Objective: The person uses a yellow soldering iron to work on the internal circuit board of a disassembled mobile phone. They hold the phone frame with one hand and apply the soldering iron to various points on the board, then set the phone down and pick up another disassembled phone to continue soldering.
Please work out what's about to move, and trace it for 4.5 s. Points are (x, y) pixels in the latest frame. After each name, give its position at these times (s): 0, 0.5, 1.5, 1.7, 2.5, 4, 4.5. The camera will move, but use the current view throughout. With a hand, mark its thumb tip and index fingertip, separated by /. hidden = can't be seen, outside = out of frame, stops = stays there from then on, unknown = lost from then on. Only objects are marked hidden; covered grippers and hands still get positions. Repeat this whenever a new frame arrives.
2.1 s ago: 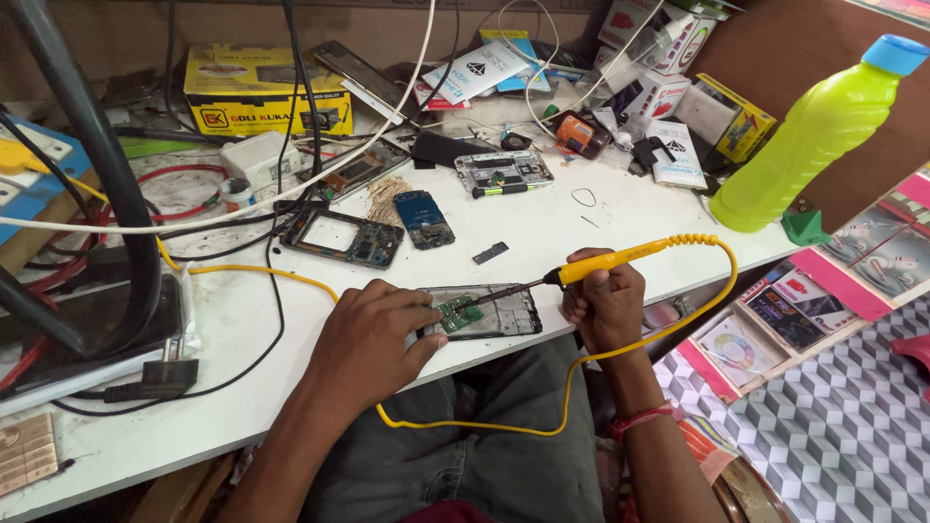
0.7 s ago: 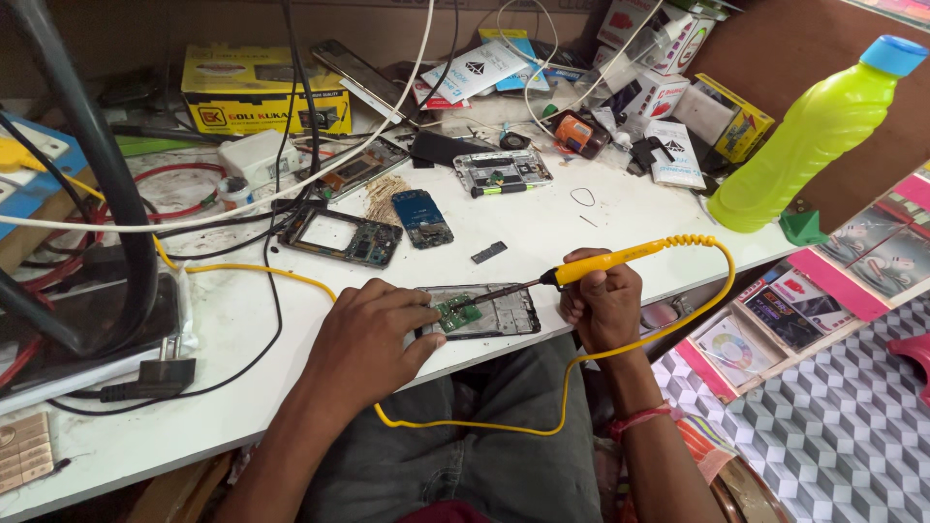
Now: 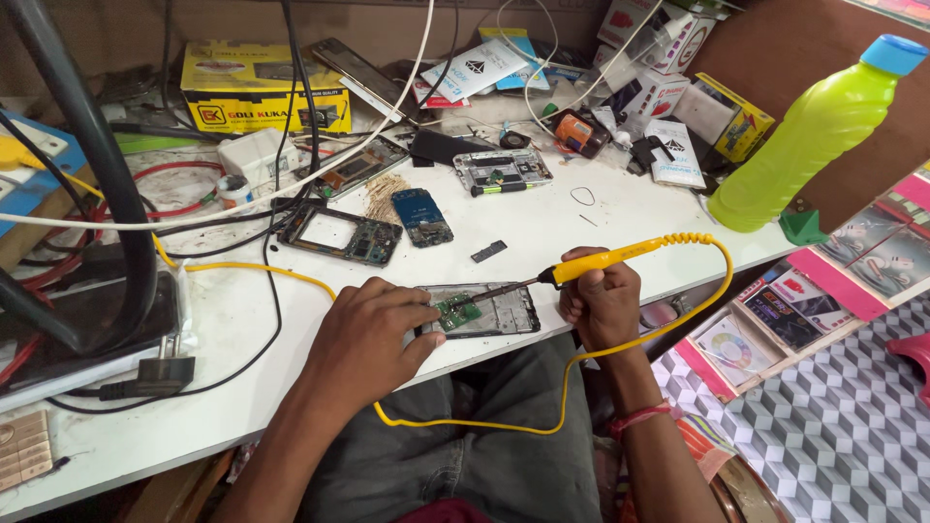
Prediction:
yellow soldering iron: (574, 267) (578, 265) (575, 267) (576, 266) (577, 263) (573, 255) (559, 248)
right hand: (596, 271)/(565, 260) (601, 267)/(568, 260) (596, 272)/(566, 262) (598, 269)/(568, 262) (600, 267)/(568, 258) (588, 249)/(561, 252) (574, 236)/(547, 246)

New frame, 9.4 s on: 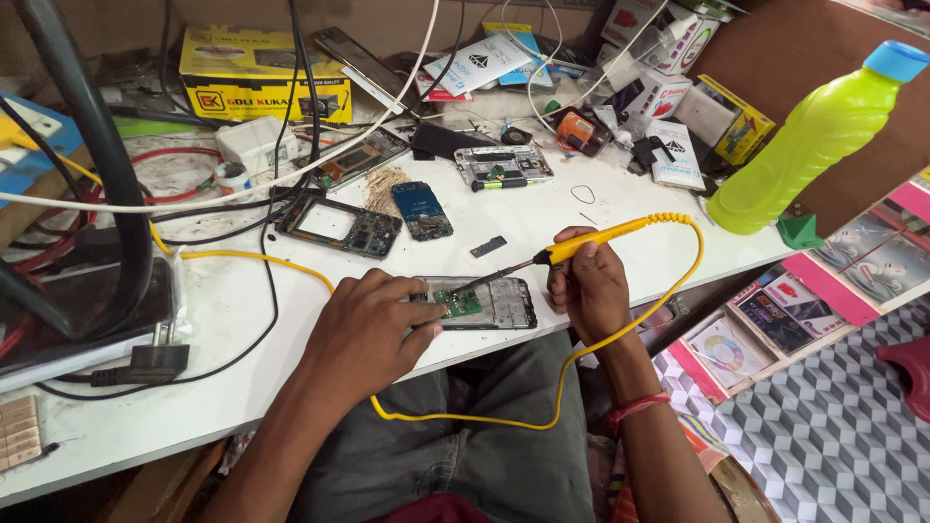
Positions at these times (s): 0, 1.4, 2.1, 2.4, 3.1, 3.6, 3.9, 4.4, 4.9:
yellow soldering iron: (568, 247) (578, 257) stops
right hand: (590, 239)/(560, 239) (602, 247)/(571, 249) (612, 246)/(578, 248) (609, 247)/(575, 246) (603, 248)/(573, 249) stops

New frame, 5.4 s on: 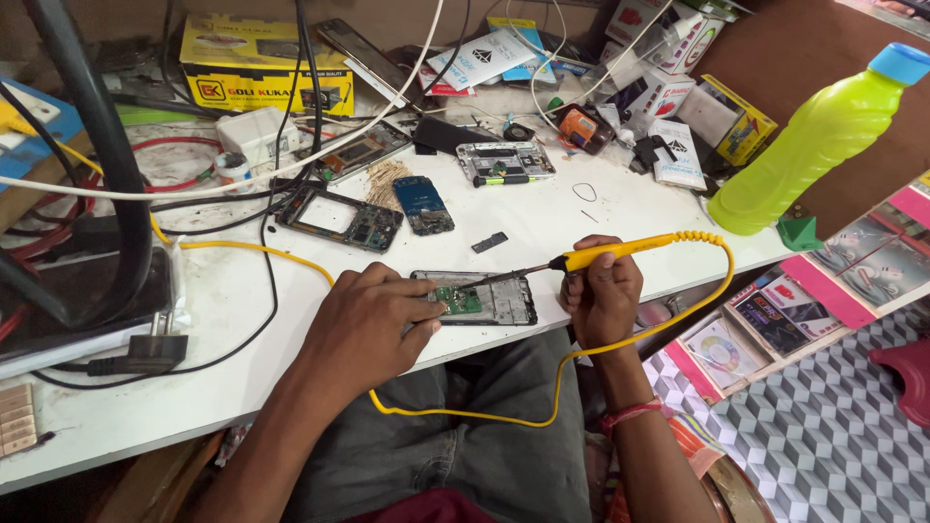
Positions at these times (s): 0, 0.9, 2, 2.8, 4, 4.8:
yellow soldering iron: (584, 257) (586, 264) (580, 266) (556, 263) (574, 262) (582, 260)
right hand: (610, 250)/(580, 247) (601, 253)/(581, 256) (589, 253)/(573, 262) (564, 257)/(550, 261) (585, 251)/(565, 257) (597, 244)/(577, 262)

